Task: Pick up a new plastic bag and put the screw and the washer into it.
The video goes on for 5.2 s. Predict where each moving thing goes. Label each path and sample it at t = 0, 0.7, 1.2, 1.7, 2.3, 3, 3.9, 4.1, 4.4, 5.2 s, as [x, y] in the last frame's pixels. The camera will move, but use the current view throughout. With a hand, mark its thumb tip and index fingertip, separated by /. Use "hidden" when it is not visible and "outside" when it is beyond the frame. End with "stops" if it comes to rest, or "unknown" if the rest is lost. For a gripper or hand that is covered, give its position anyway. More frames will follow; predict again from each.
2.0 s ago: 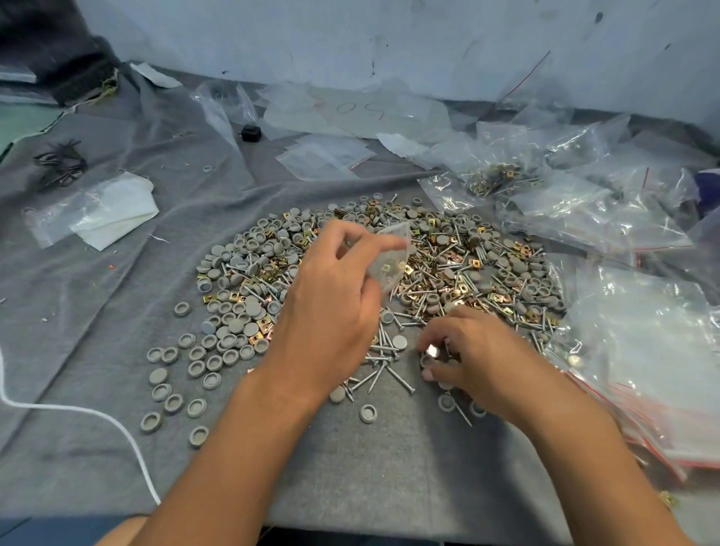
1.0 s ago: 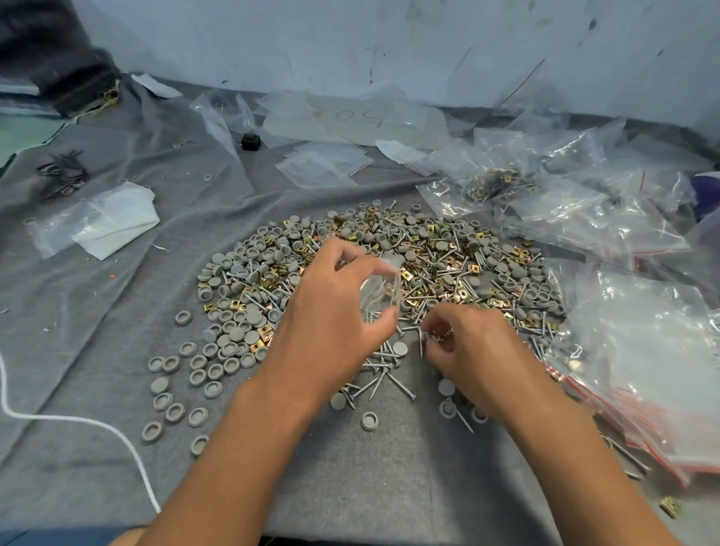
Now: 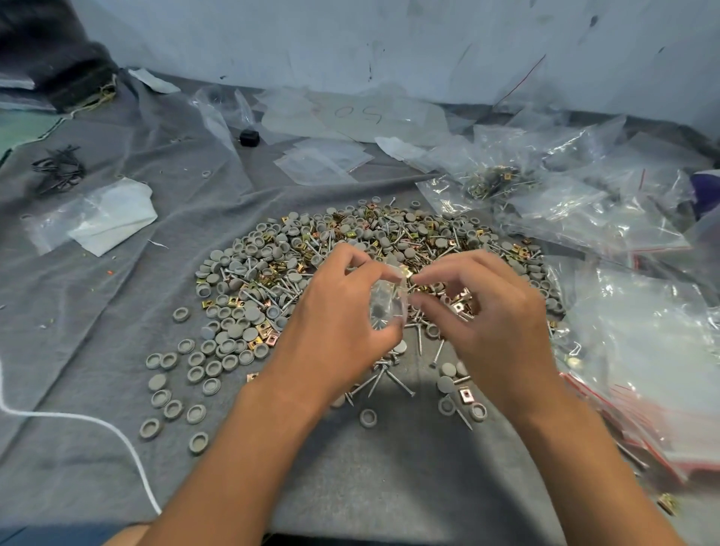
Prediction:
right hand: [409, 295]/[414, 279] [442, 369]/[434, 362] [395, 304]/[394, 284] [445, 416]/[455, 379] [452, 377]/[443, 354] [440, 365]/[429, 343] [446, 374]/[435, 361] [452, 374]/[447, 369] [450, 379]/[443, 363] [390, 294]/[395, 279]

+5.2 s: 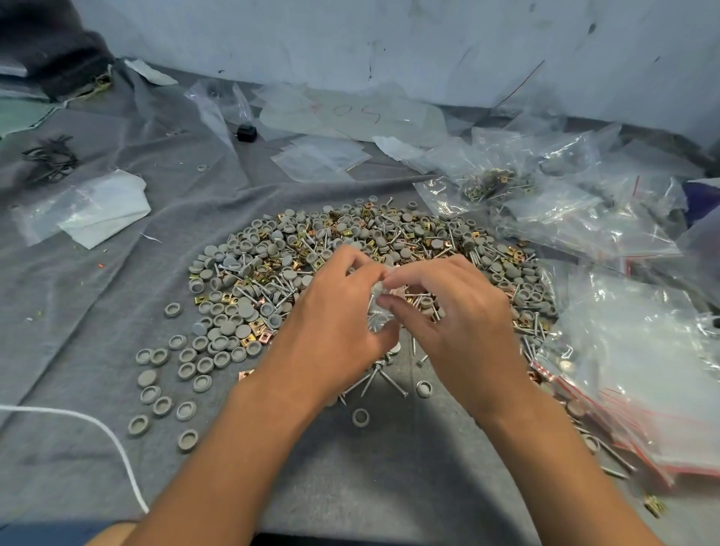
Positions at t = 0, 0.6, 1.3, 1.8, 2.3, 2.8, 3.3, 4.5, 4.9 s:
clear zip bag with red seal: [379, 307] [384, 302] [388, 308] [384, 308] [387, 308] [387, 307] [314, 235] [360, 299] [361, 298]
silver screws: hidden [446, 331] [431, 292] [391, 293] hidden hidden hidden hidden hidden
silver screw: hidden hidden hidden hidden [421, 331] [417, 289] hidden hidden hidden
left hand: [405, 317]/[399, 276] [399, 322]/[398, 273] [409, 329]/[406, 280] [408, 324]/[408, 281] [407, 328]/[407, 279] [408, 329]/[405, 279] [338, 252]/[312, 207] [381, 313]/[384, 271] [382, 311]/[384, 273]
right hand: [385, 294]/[390, 278] [421, 349]/[423, 346] [421, 297]/[414, 301] [400, 300]/[394, 289] [416, 334]/[424, 337] [435, 295]/[434, 294] [375, 366]/[367, 345] [376, 298]/[377, 289] [372, 300]/[376, 280]

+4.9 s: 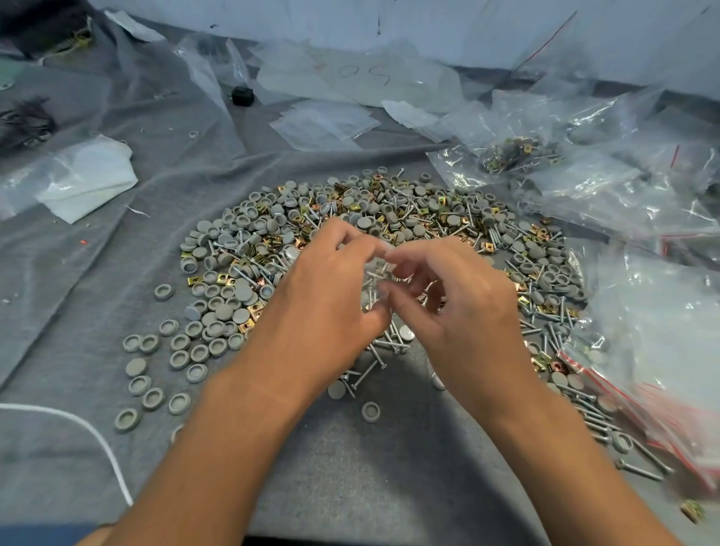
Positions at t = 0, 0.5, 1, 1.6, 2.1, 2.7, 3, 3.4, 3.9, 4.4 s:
clear zip bag with red seal: [372, 281] [374, 278] [355, 257] [348, 254] [350, 255] [371, 279] [370, 279] [371, 278] [362, 264] [350, 257]
brass square clip washer: hidden hidden hidden hidden [363, 327] [381, 262] [377, 262] hidden hidden hidden
left hand: [397, 296]/[398, 253] [395, 293]/[397, 242] [381, 278]/[372, 225] [372, 269]/[363, 214] [373, 270]/[366, 216] [393, 295]/[394, 245] [390, 294]/[394, 249] [398, 295]/[395, 247] [382, 285]/[377, 233] [370, 275]/[367, 220]
right hand: [385, 284]/[390, 261] [390, 299]/[396, 282] [403, 288]/[401, 274] [373, 333]/[370, 323] [355, 327]/[347, 308] [394, 259]/[381, 249] [390, 266]/[383, 252] [388, 261]/[401, 248] [379, 307]/[381, 299] [342, 358]/[345, 343]

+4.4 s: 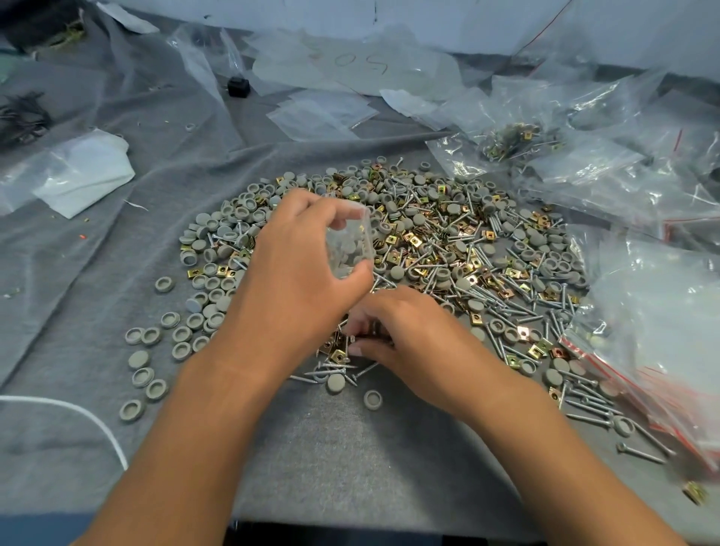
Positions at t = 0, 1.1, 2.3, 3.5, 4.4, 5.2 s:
clear zip bag with red seal: [349, 245] [345, 244] [364, 266] [338, 238] [402, 248] [402, 250]
brass square clip washer: hidden [350, 326] [375, 252] hidden hidden hidden
left hand: [369, 263]/[366, 208] [364, 261]/[360, 209] [388, 280]/[387, 236] [358, 257]/[351, 199] [452, 287]/[420, 200] [394, 214]/[362, 163]
right hand: [343, 347]/[346, 332] [328, 346]/[330, 325] [384, 260]/[376, 235] [340, 318]/[336, 300] [440, 208]/[440, 174] [467, 207]/[457, 214]

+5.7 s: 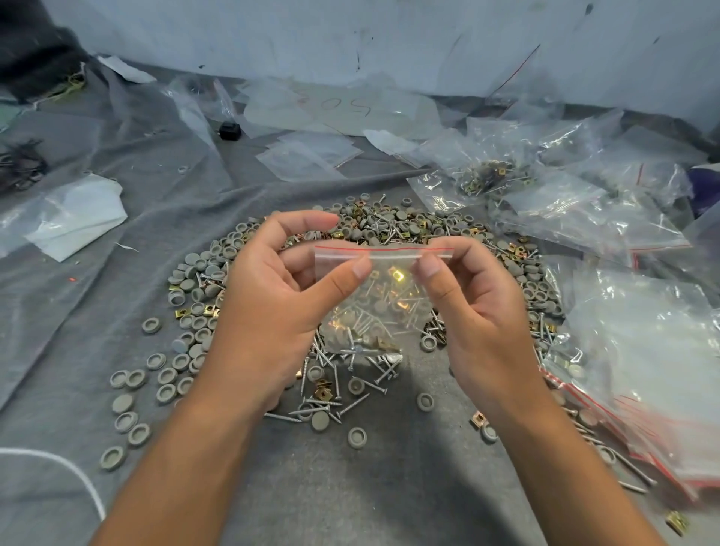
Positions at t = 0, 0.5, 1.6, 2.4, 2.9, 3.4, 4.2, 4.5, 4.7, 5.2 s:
clear zip bag with red seal: [379, 297] [379, 305] [380, 288] [388, 287] [394, 301] [393, 311] [402, 309] [398, 299] [373, 302] [512, 147]
left hand: [368, 264]/[339, 220] [371, 271]/[344, 228] [351, 248]/[304, 225] [353, 257]/[308, 234] [385, 272]/[343, 233] [393, 273]/[344, 238] [374, 263]/[359, 226] [367, 252]/[357, 218] [362, 251]/[343, 218] [306, 220]/[298, 205]
right hand: [422, 259]/[413, 261] [402, 268]/[394, 273] [426, 263]/[419, 261] [447, 251]/[440, 254] [425, 260]/[419, 266] [410, 273]/[403, 270] [458, 248]/[424, 255] [434, 263]/[415, 257] [397, 276]/[400, 276] [519, 147]/[510, 160]

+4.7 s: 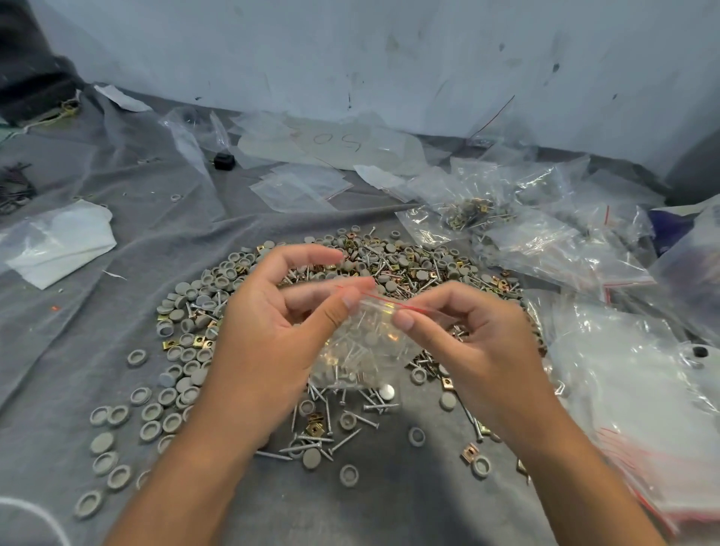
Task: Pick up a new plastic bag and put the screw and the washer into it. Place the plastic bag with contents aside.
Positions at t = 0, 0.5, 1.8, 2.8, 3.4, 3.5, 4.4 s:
clear zip bag with red seal: [367, 335] [494, 188] [479, 207] stops
clear zip bag with red seal: hidden hidden [341, 302] [339, 331] [348, 305] [348, 309] [363, 324]
silver screws: hidden hidden hidden hidden [387, 396] [389, 395] [385, 321]
left hand: [361, 290]/[343, 257] [307, 258]/[299, 243] [307, 267]/[302, 268] [321, 288]/[308, 286] [350, 332]/[350, 292] [356, 338]/[350, 291] [372, 360]/[364, 297]
right hand: [393, 313]/[396, 313] [500, 188]/[493, 200] [411, 334]/[394, 313] [366, 351]/[379, 335] [378, 394]/[369, 370] [381, 391]/[369, 373] [390, 328]/[395, 299]

